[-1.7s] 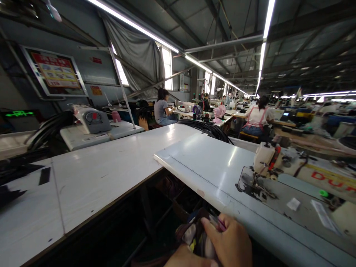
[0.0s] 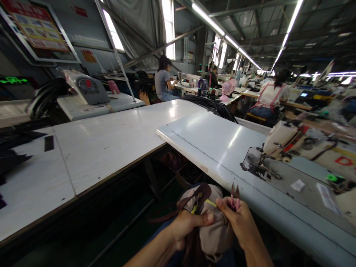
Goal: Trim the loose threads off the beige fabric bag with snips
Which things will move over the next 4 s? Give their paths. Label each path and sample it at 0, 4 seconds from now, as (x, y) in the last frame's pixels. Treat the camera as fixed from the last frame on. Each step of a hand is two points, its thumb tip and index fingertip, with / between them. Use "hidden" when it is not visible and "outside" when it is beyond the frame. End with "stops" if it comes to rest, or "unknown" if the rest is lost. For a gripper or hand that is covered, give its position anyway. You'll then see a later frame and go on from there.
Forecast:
beige fabric bag with brown straps: (208, 221) (191, 214)
pink-handled thread snips: (235, 198) (243, 216)
left hand: (214, 218)/(218, 205) (217, 230)/(219, 214)
right hand: (216, 198)/(222, 213) (225, 218)/(224, 221)

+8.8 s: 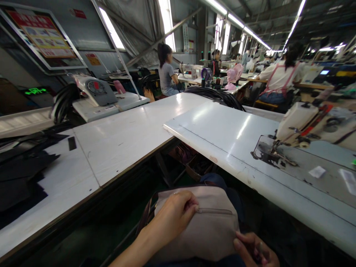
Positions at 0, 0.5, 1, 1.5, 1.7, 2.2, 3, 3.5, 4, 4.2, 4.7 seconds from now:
beige fabric bag with brown straps: (197, 225) (198, 225) (190, 212) (195, 199) (200, 201) (207, 204) (218, 199) (211, 202) (209, 204) stops
pink-handled thread snips: hidden hidden (248, 201) (235, 207) (237, 204) (247, 210) (262, 196) (245, 197) (242, 192) (242, 192) (238, 192)
left hand: (196, 208)/(197, 211) (191, 191)/(193, 182) (174, 195)/(177, 198) (184, 194)/(193, 195) (181, 204)/(194, 189) (191, 187)/(199, 184) (193, 196)/(206, 185) (222, 208)/(223, 200) (220, 207)/(221, 194) (220, 208)/(220, 196) (220, 209)/(220, 198)

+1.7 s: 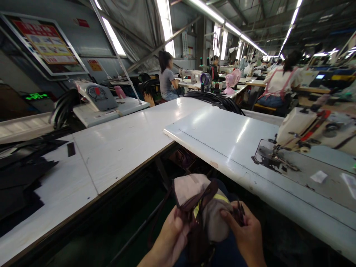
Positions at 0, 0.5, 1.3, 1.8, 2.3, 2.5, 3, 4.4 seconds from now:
beige fabric bag with brown straps: (202, 210) (209, 214) (221, 209) (214, 212) (212, 213) (211, 213) (210, 214) (214, 214)
pink-handled thread snips: (240, 213) (251, 220) (265, 204) (248, 206) (245, 201) (245, 201) (241, 201) (248, 210)
left hand: (183, 216)/(196, 198) (193, 196)/(201, 192) (195, 206)/(208, 193) (225, 218)/(225, 209) (223, 217)/(223, 203) (223, 218)/(223, 205) (223, 219)/(223, 207) (228, 219)/(227, 209)
right hand: (222, 213)/(227, 215) (234, 209)/(230, 213) (246, 196)/(246, 204) (230, 207)/(230, 213) (227, 201)/(232, 214) (228, 202)/(234, 218) (226, 202)/(229, 214) (240, 216)/(237, 209)

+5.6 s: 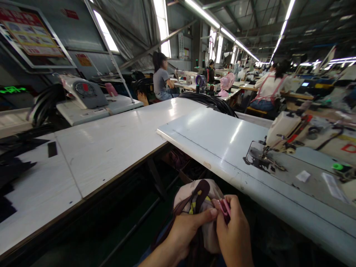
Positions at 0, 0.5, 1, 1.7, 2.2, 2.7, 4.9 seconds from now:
beige fabric bag with brown straps: (199, 210) (201, 213) (200, 214) (200, 216) (198, 215) (199, 217) (199, 218)
pink-handled thread snips: (224, 208) (232, 202) (225, 203) (225, 209) (229, 221) (229, 215) (230, 232)
left hand: (217, 209)/(215, 202) (215, 210)/(216, 208) (213, 216)/(210, 208) (207, 211)/(208, 206) (208, 210)/(209, 209) (214, 223)/(213, 213) (216, 221)/(215, 214)
right hand: (219, 200)/(221, 203) (220, 208)/(223, 207) (217, 201)/(220, 216) (212, 203)/(213, 218) (224, 222)/(216, 215) (222, 219)/(218, 209) (235, 237)/(230, 232)

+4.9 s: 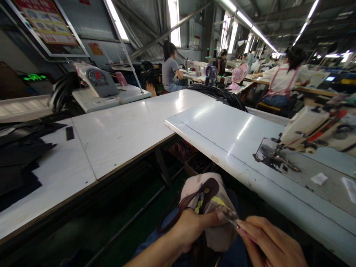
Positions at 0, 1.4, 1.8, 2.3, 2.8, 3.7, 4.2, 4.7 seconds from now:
pink-handled thread snips: (239, 227) (253, 203) (238, 203) (239, 203) (240, 225) (238, 221) (241, 211) (236, 207)
right hand: (244, 232)/(239, 227) (248, 209)/(242, 206) (227, 206)/(231, 219) (230, 206)/(228, 215) (241, 235)/(235, 220) (236, 228)/(231, 222) (230, 205)/(231, 211) (229, 202)/(227, 210)

